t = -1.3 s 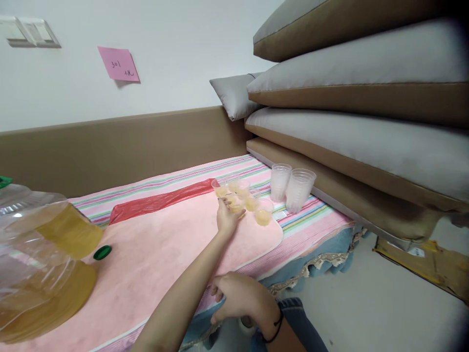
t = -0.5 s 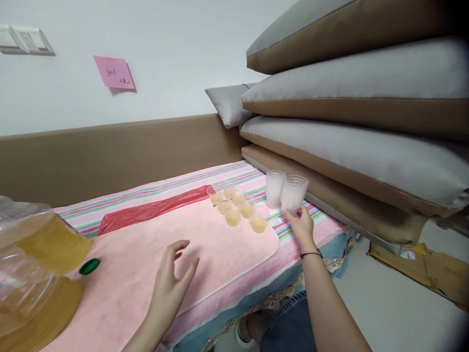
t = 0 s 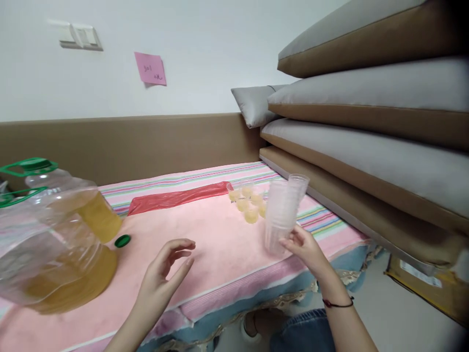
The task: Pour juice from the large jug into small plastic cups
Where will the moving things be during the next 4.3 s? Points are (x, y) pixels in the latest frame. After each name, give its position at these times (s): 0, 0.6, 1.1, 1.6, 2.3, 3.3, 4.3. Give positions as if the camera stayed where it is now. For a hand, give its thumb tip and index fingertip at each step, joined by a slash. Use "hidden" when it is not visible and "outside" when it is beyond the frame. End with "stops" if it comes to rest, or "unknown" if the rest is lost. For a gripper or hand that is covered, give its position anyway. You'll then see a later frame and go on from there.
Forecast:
large clear juice jug with green handle: (59, 262) (59, 262) (59, 262) (59, 262) (59, 262) (59, 262) (78, 249)
stack of clear plastic cups: (280, 218) (203, 288) (216, 274) (338, 206) (315, 203) (302, 219) (302, 219)
small clear plastic cup: hidden (174, 275) (115, 255) (176, 259) (183, 258) (176, 273) (176, 273)
left hand: (192, 258)/(191, 248) (173, 284)/(162, 242) (89, 256)/(85, 240) (184, 255)/(169, 234) (191, 264)/(175, 234) (77, 268)/outside (65, 281)/(33, 266)
right hand: (278, 240)/(275, 228) (221, 325)/(213, 300) (230, 306)/(225, 283) (315, 224)/(326, 221) (300, 214)/(310, 214) (262, 236)/(291, 212) (187, 277)/(215, 222)

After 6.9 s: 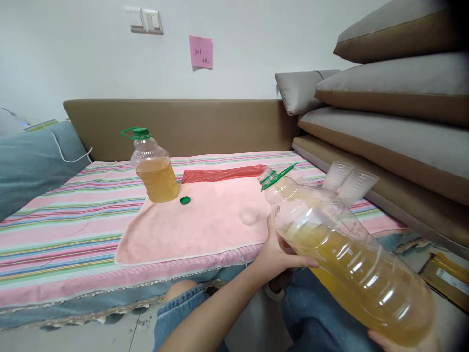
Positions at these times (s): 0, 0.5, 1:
large clear juice jug with green handle: (348, 259) (362, 265) (358, 265)
left hand: (320, 268)/(279, 207) (309, 253)/(290, 209) (306, 258)/(292, 212)

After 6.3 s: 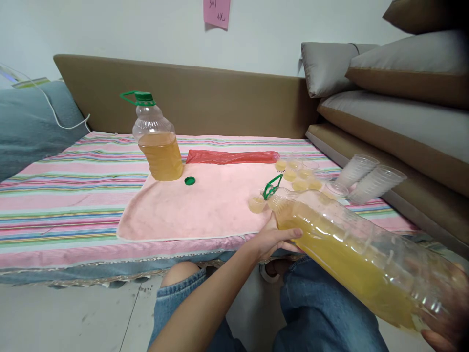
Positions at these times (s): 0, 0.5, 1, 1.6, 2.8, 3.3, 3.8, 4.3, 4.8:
large clear juice jug with green handle: (359, 256) (354, 253) (334, 231) (215, 190) (157, 177) (156, 174) (153, 173) stops
small clear plastic cup: (256, 202) (256, 202) (256, 202) (256, 202) (256, 202) (256, 202) (257, 203) (256, 200) (268, 192)
left hand: (306, 235)/(295, 210) (305, 231)/(291, 206) (288, 226)/(267, 183) (185, 197)/(186, 168) (164, 187)/(119, 162) (160, 185)/(143, 168) (177, 189)/(113, 156) (262, 210)/(249, 191) (277, 193)/(265, 184)
right hand: (417, 316)/(448, 264) (403, 308)/(435, 260) (360, 301)/(385, 246) (231, 260)/(259, 207) (183, 227)/(191, 179) (275, 198)/(275, 187) (257, 209)/(259, 198) (257, 209)/(258, 196) (279, 227)/(274, 222)

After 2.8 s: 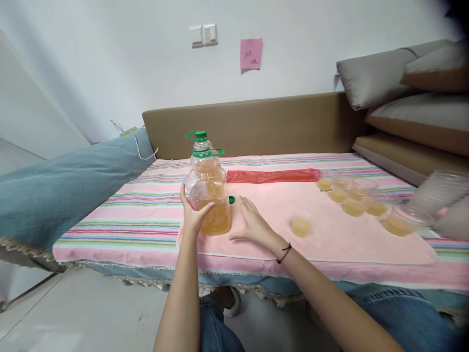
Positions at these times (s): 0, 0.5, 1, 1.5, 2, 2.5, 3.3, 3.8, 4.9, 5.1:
stack of clear plastic cups: (456, 220) (456, 220) (456, 220) (456, 220) (456, 220) (456, 220) (456, 220) outside (312, 231) (310, 234)
small clear plastic cup: (300, 226) (300, 226) (303, 222) (303, 220) (315, 211) (371, 211) (375, 210) (373, 215) stops
left hand: (216, 202)/(184, 183) (213, 201)/(199, 187) (229, 205)/(189, 180) (310, 231)/(292, 209) (327, 213)/(311, 202) (383, 221)/(367, 205) (390, 223)/(364, 202) (346, 214)/(334, 209) (302, 220)/(283, 202) (301, 222)/(281, 203)
right hand: (229, 241)/(236, 196) (324, 218)/(323, 206) (303, 230)/(304, 218) (304, 230)/(303, 215) (335, 253)/(327, 246) (459, 330)/(384, 281) outside/(424, 208) (444, 213)/outside (332, 259)/(322, 239) (329, 262)/(320, 242)

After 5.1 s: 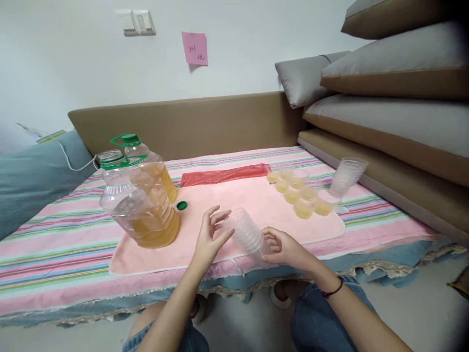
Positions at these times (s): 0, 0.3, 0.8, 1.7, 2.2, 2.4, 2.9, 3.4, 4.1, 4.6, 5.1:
stack of clear plastic cups: (249, 235) (250, 234) (252, 233) (255, 240) (259, 240) (269, 230) (388, 187) (370, 185) (372, 190) stops
small clear plastic cup: hidden hidden (237, 217) (237, 222) (233, 218) (223, 210) (241, 218) (249, 215) (248, 223) (245, 228) (245, 228)
left hand: (233, 227)/(220, 209) (229, 226)/(217, 205) (230, 227)/(211, 201) (228, 229)/(207, 201) (214, 226)/(197, 198) (205, 219)/(188, 198) (242, 219)/(219, 201) (250, 222)/(232, 202) (251, 229)/(232, 204) (192, 215)/(163, 209) (147, 222)/(126, 216)
right hand: (260, 260)/(259, 240) (263, 263)/(261, 241) (270, 263)/(265, 240) (271, 267)/(264, 243) (274, 268)/(267, 242) (279, 259)/(272, 233) (360, 204)/(382, 201) (360, 194)/(365, 193) (363, 207)/(408, 205) (286, 212)/(315, 190) (205, 246)/(205, 222)

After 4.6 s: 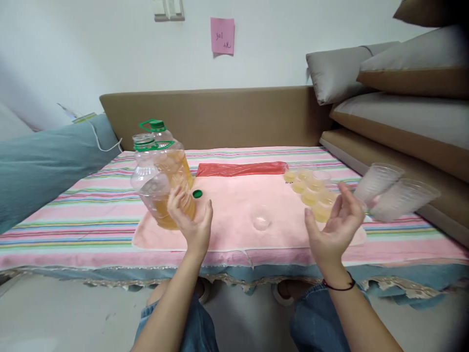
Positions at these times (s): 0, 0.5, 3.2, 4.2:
large clear juice jug with green handle: (160, 186) (164, 188) (355, 274) (398, 308)
left hand: (211, 202)/(186, 193) (167, 203)/(147, 196) (307, 278)/(292, 221) (301, 246)/(299, 213)
right hand: (308, 210)/(343, 190) (222, 232)/(225, 209) (360, 345)/(410, 307) outside

